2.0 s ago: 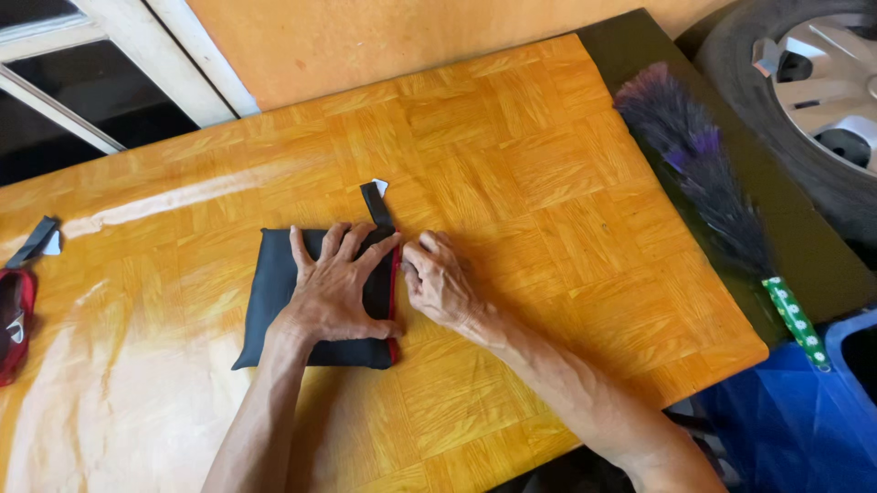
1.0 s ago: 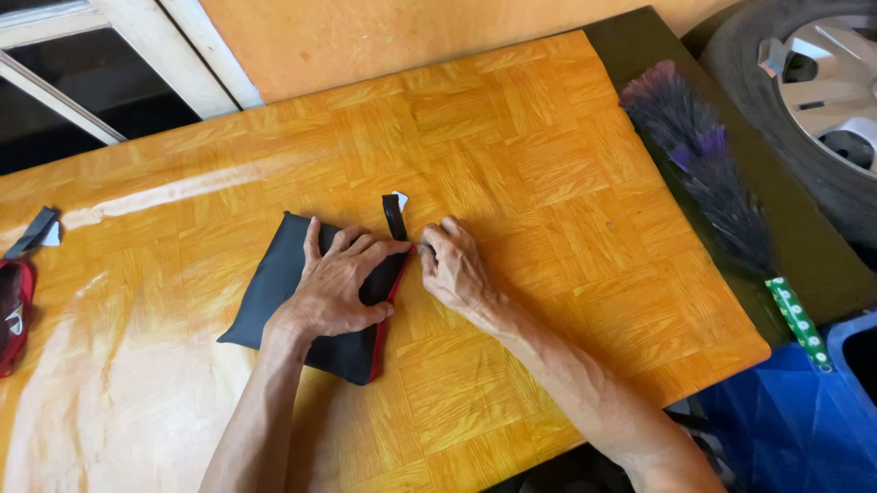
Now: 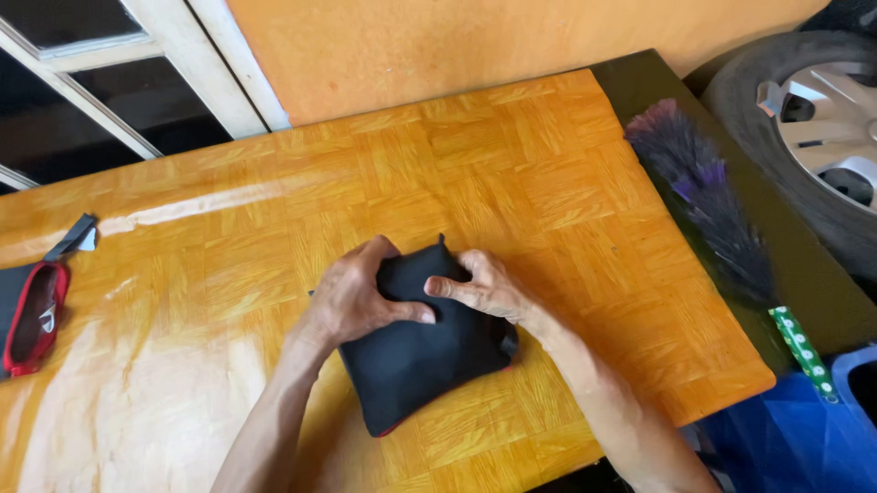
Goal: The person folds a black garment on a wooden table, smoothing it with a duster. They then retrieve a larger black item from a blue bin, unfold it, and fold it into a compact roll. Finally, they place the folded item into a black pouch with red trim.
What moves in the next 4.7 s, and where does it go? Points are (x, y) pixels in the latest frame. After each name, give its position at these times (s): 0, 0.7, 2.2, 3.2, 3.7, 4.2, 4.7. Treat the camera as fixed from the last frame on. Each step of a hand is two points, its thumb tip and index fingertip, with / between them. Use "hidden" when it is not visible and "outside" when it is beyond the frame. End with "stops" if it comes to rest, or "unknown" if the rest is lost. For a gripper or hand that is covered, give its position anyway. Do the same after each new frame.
black VISION pouch with red zipper: (418, 338) (428, 295) (424, 308) (412, 268) (437, 260) (430, 268) (429, 267)
left hand: (432, 320)/(399, 263) (409, 242)/(388, 244) (404, 247)/(395, 251) (423, 286)/(396, 208) (404, 250)/(399, 255) (445, 284)/(420, 234) (456, 312)/(419, 233)
right hand: (426, 285)/(436, 279) (459, 224)/(466, 249) (438, 252)/(433, 254) (468, 278)/(424, 281) (457, 233)/(462, 232) (441, 258)/(452, 216) (424, 269)/(450, 218)

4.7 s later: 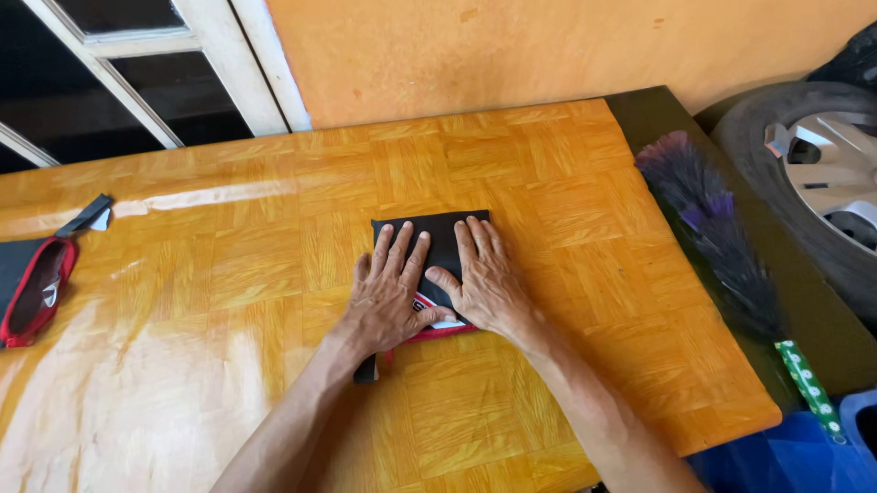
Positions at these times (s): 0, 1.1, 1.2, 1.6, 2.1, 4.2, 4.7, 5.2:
black VISION pouch with red zipper: (433, 271) (401, 321) (378, 339) outside outside hidden hidden hidden
left hand: (458, 317)/(426, 237) (372, 338)/(339, 341) (345, 362)/(311, 350) outside outside unknown
right hand: (428, 273)/(457, 225) (407, 337)/(441, 288) (392, 356)/(426, 307) outside/(268, 446) outside (831, 355)/(821, 353) outside outside

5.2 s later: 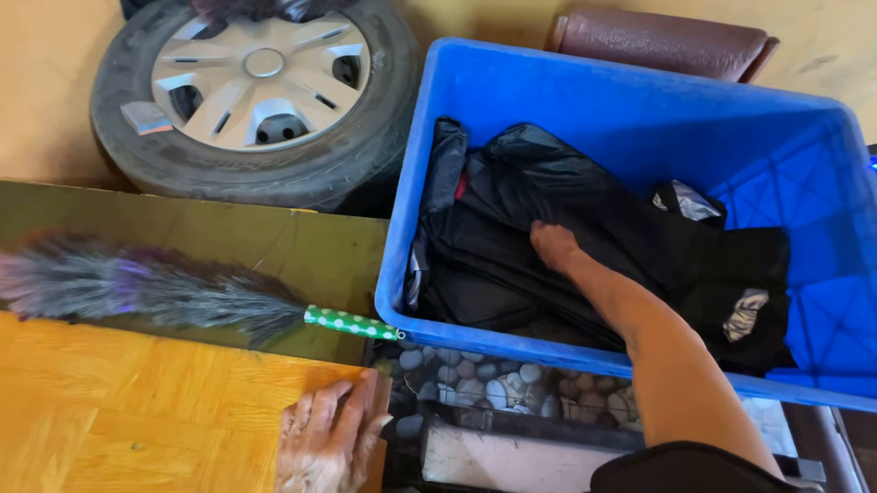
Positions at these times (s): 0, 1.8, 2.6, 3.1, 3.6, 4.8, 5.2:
black rain garment with red band: (575, 246) outside outside outside outside outside outside
left hand: (385, 412)/(367, 371) outside outside outside outside outside outside
right hand: (547, 243)/(540, 230) outside outside outside outside outside outside

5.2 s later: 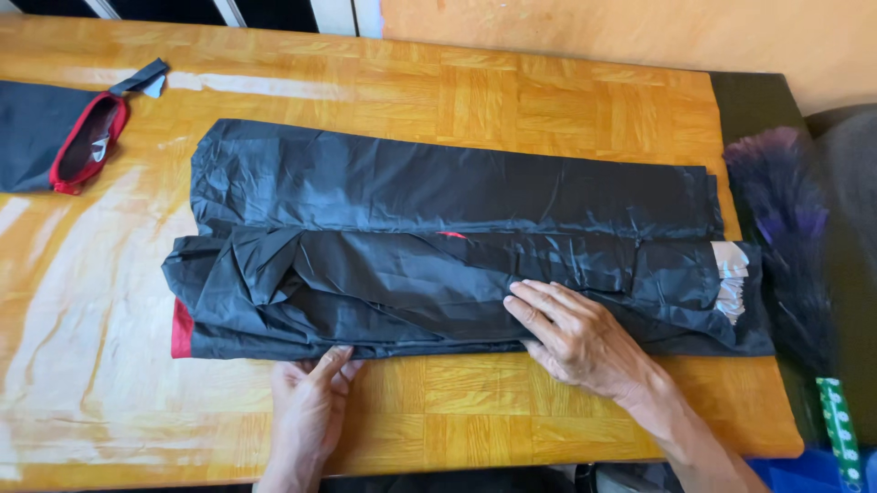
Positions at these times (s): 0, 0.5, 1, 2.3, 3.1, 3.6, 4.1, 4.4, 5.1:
feather duster with green handle: (802, 281) (802, 281) (802, 281) (316, 264) (685, 243) (623, 214) (797, 213) (509, 263) (325, 224)
black rain garment with red band: (459, 249) (463, 254) (453, 246) (469, 233) stops
left hand: (346, 345)/(301, 388) (351, 341)/(328, 364) (371, 324)/(249, 303) (254, 346)/(147, 274) (335, 307)/(280, 244) (457, 295)/(436, 221) (480, 295)/(462, 225) (478, 295)/(446, 245) (451, 393)/(444, 272)
right hand: (531, 337)/(507, 298) (558, 191)/(567, 143) (530, 187)/(535, 160) (475, 384)/(422, 337) (697, 389)/(699, 324) (659, 362)/(673, 309) (757, 347)/(779, 297) (606, 400)/(583, 341) (453, 365)/(439, 325)

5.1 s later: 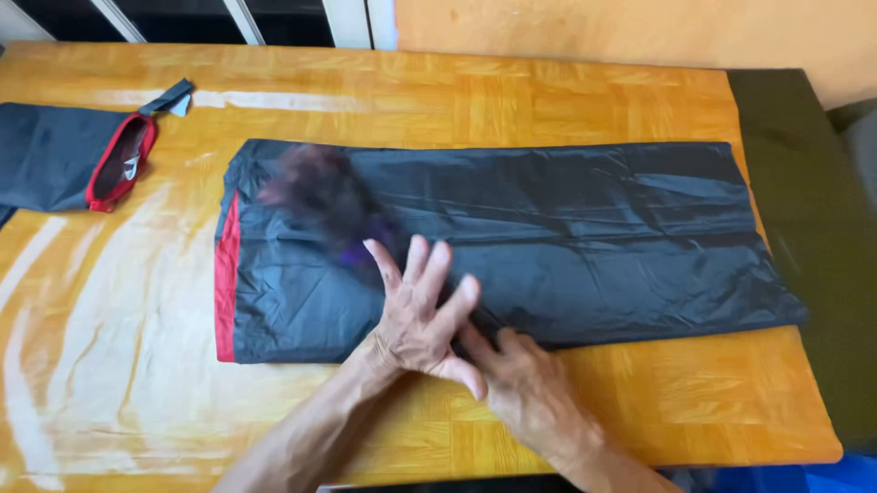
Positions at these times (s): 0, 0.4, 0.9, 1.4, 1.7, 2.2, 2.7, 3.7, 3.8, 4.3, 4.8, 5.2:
feather duster with green handle: (354, 236) (611, 221) (847, 252) (855, 279) (855, 279) (855, 279) (855, 279) (487, 304) (518, 299) (852, 279) (444, 303) (697, 220)
black rain garment with red band: (493, 246) (493, 246) (493, 246) (493, 246) (483, 243) (515, 246) (501, 259) (482, 257) (482, 257) (482, 257) (482, 257) (472, 259)
left hand: (482, 401)/(474, 281) (505, 331)/(499, 253) (500, 361)/(516, 283) (487, 359)/(507, 283) (487, 358)/(506, 282) (491, 354)/(497, 281) (520, 405)/(486, 394) (487, 390)/(486, 344) (485, 389)/(487, 340) (469, 381)/(457, 332) (445, 376)/(437, 341) (486, 333)/(486, 228)
right hand: (481, 372)/(465, 333) (662, 358)/(659, 308) (842, 358)/(851, 343) (554, 175)/(539, 141) (551, 169)/(541, 136) (610, 255)/(593, 251) (573, 355)/(570, 325) (629, 443)/(587, 374) (645, 442)/(612, 371) (851, 438)/(866, 390) (588, 385)/(541, 333) (755, 348)/(749, 346)

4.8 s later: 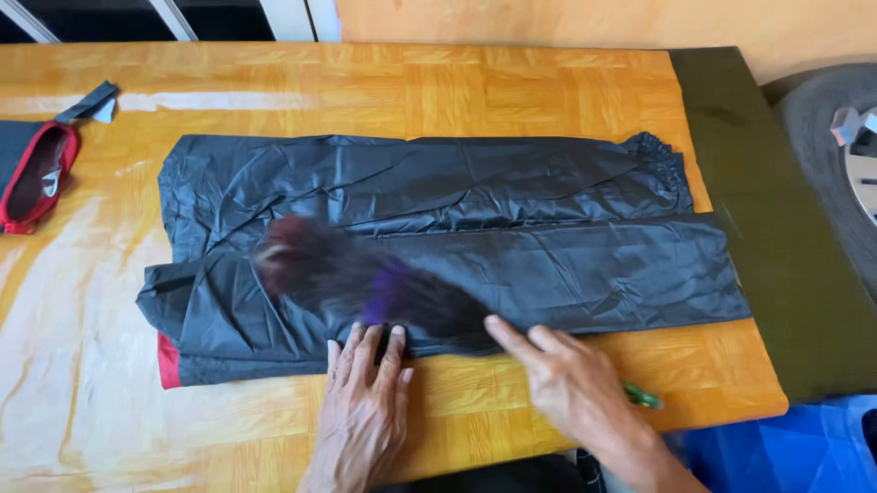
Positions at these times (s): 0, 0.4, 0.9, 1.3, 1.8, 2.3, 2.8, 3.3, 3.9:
feather duster with green handle: (400, 299) (640, 197) (467, 140) (399, 261) (698, 289) (846, 191) (803, 196) (815, 215) (815, 215)
black rain garment with red band: (438, 249) (423, 251) (436, 254) (432, 265) (415, 268) (418, 254) stops
left hand: (406, 373)/(396, 338) (447, 325)/(439, 220) (404, 337)/(441, 310) (430, 335)/(436, 334) (427, 334)/(433, 328) (460, 288)/(444, 221) (469, 276)/(456, 219) (498, 349)/(494, 278) (404, 355)/(374, 258)
right hand: (549, 366)/(501, 320) (699, 315)/(694, 314) (587, 164)/(574, 152) (450, 239)/(418, 244) (821, 285)/(794, 292) outside (752, 248)/(781, 218) (505, 297)/(511, 234) (616, 261)/(633, 214)

